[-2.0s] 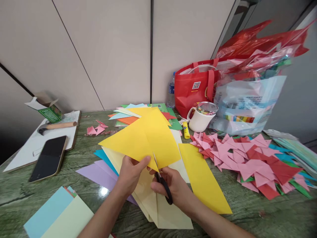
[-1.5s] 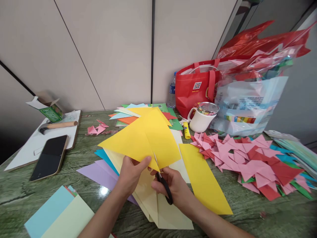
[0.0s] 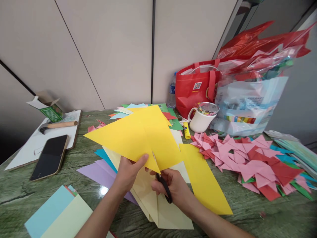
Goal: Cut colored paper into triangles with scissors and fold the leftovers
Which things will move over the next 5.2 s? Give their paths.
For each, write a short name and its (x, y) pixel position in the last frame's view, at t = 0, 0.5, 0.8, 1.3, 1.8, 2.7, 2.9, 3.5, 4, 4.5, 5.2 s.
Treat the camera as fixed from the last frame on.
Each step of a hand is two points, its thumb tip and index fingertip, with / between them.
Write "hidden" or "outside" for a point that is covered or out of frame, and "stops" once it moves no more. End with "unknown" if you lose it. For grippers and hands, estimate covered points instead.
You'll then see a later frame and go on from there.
black-handled scissors: (161, 179) (161, 180) (161, 180) (165, 181) (166, 182) (166, 183) (167, 182) (168, 182) (169, 182) (169, 188) (169, 178)
folded bright yellow paper sheet: (140, 137) (136, 134) (136, 133) (145, 138) (145, 138) (144, 139) (148, 140) (148, 141) (147, 141) (139, 139) (144, 141)
left hand: (149, 154)/(146, 155) (148, 154)/(145, 157) (148, 154)/(145, 157) (152, 157)/(149, 158) (153, 158)/(150, 159) (153, 159)/(153, 157) (156, 161)/(153, 153) (158, 162)/(153, 165) (158, 162)/(153, 166) (148, 154)/(144, 153) (150, 155)/(148, 153)
right hand: (147, 187)/(152, 177) (149, 187)/(167, 184) (148, 187)/(158, 172) (149, 187)/(152, 175) (148, 187)/(153, 177) (149, 186)/(153, 178) (149, 185)/(155, 172) (149, 184)/(157, 176) (151, 182)/(156, 176) (151, 181)/(156, 177) (152, 180)/(156, 172)

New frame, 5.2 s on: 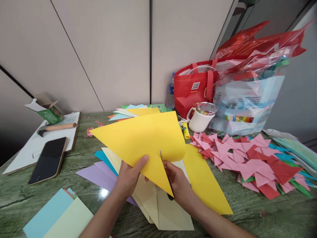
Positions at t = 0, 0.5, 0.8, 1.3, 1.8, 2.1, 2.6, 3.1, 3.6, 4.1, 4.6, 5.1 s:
black-handled scissors: (168, 179) (167, 177) (167, 175) (167, 173) (167, 171) (168, 168) (169, 174) (168, 171) (167, 168) (167, 167) (167, 167) (170, 167)
folded bright yellow paper sheet: (143, 142) (139, 141) (139, 141) (139, 141) (140, 142) (143, 144) (140, 144) (137, 144) (137, 144) (138, 144) (138, 145) (143, 150)
left hand: (149, 156)/(147, 154) (151, 158)/(150, 161) (150, 158)/(150, 162) (150, 158)/(150, 161) (152, 160)/(152, 159) (155, 163)/(156, 162) (144, 153)/(137, 139) (144, 153)/(140, 143) (143, 154)/(140, 144) (144, 154)/(140, 143) (144, 153)/(139, 141) (147, 157)/(142, 144)
right hand: (151, 182)/(155, 173) (152, 179)/(156, 174) (152, 179)/(153, 173) (154, 175)/(154, 173) (152, 178)/(157, 170) (154, 177)/(160, 168) (153, 179)/(160, 169) (154, 179)/(159, 169) (155, 178)/(158, 171) (155, 177)/(159, 172) (154, 176)/(161, 173) (156, 174)/(159, 162)

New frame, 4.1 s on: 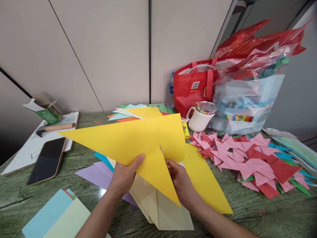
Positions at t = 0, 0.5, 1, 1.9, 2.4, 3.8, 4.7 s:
black-handled scissors: (166, 167) (167, 167) (170, 167) (170, 168) stops
folded bright yellow paper sheet: (137, 144) (137, 145) (142, 150) (142, 150) (142, 150) (143, 160) (143, 161)
left hand: (143, 154)/(139, 143) (144, 153)/(138, 141) (147, 157)/(142, 144) (147, 157)/(142, 144) (148, 156)/(144, 145) (140, 159)/(136, 148) (139, 160)/(131, 145)
right hand: (154, 177)/(159, 172) (154, 176)/(161, 173) (156, 174)/(159, 162) (155, 176)/(158, 165) (158, 172)/(159, 166) stops

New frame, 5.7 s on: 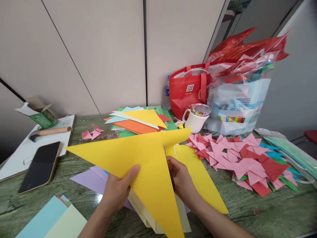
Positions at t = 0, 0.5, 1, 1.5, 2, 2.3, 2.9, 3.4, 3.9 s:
black-handled scissors: (170, 172) (172, 171) (172, 169) (172, 169) (175, 167) (175, 168) (176, 172) (169, 165) (168, 127)
folded bright yellow paper sheet: (141, 165) (143, 167) (143, 168) (143, 168) (147, 169) (147, 169) (146, 170) (126, 155) (143, 122)
yellow paper offcut strip: hidden hidden hidden hidden hidden hidden hidden (157, 140) (160, 154)
left hand: (138, 165)/(131, 148) (139, 167)/(136, 150) (141, 167)/(137, 151) (141, 167)/(137, 152) (144, 169)/(141, 154) (145, 169)/(141, 155) (143, 169)/(139, 153) (128, 155)/(123, 147) (129, 159)/(122, 146)
right hand: (155, 176)/(158, 166) (156, 175)/(161, 164) (157, 172)/(160, 164) (158, 171)/(163, 167) (160, 166)/(163, 160) (160, 167)/(164, 161) (163, 165)/(165, 165) (158, 167)/(160, 160) (160, 127)/(163, 125)

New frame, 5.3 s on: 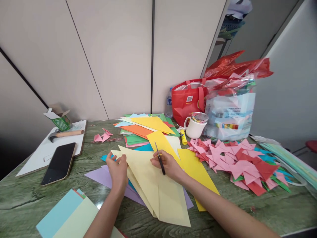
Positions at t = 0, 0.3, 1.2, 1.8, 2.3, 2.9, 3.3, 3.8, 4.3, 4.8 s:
black-handled scissors: (160, 160) (153, 174) (179, 154) (178, 157) (168, 172) (172, 168) (160, 183) stops
folded cream paper sheet: (154, 182) (152, 183) (137, 141) (127, 136) (133, 144) (127, 140) (121, 139) (126, 136) stops
left hand: (123, 152)/(111, 148) (143, 159)/(142, 157) (147, 159)/(146, 166) (143, 154)/(141, 149) (148, 158)/(148, 156) (142, 154)/(141, 151) (137, 150)/(137, 158) (143, 155)/(143, 167) stops
right hand: (152, 161)/(154, 159) (149, 176)/(148, 167) (167, 154)/(175, 151) (166, 155)/(172, 154) (154, 170)/(160, 160) (161, 165)/(163, 162) (151, 195)/(147, 182) (153, 193)/(149, 184) stops

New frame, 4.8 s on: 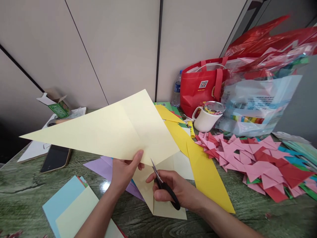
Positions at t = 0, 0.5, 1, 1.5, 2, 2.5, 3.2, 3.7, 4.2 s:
folded cream paper sheet: (121, 131) (121, 131) (121, 132) (122, 131) (123, 132) (129, 133) (127, 133) (128, 134) (129, 134)
left hand: (143, 151)/(141, 164) (143, 152)/(142, 163) (142, 152)/(142, 165) (142, 152)/(142, 163) (144, 153)/(143, 166) (148, 156)/(146, 168) stops
right hand: (154, 197)/(148, 184) (152, 197)/(149, 186) (151, 198)/(150, 186) (149, 192)/(150, 187) (148, 198)/(150, 185) (150, 199)/(150, 183) (149, 199)/(151, 184) (149, 195)/(152, 185) (149, 194)/(153, 183)

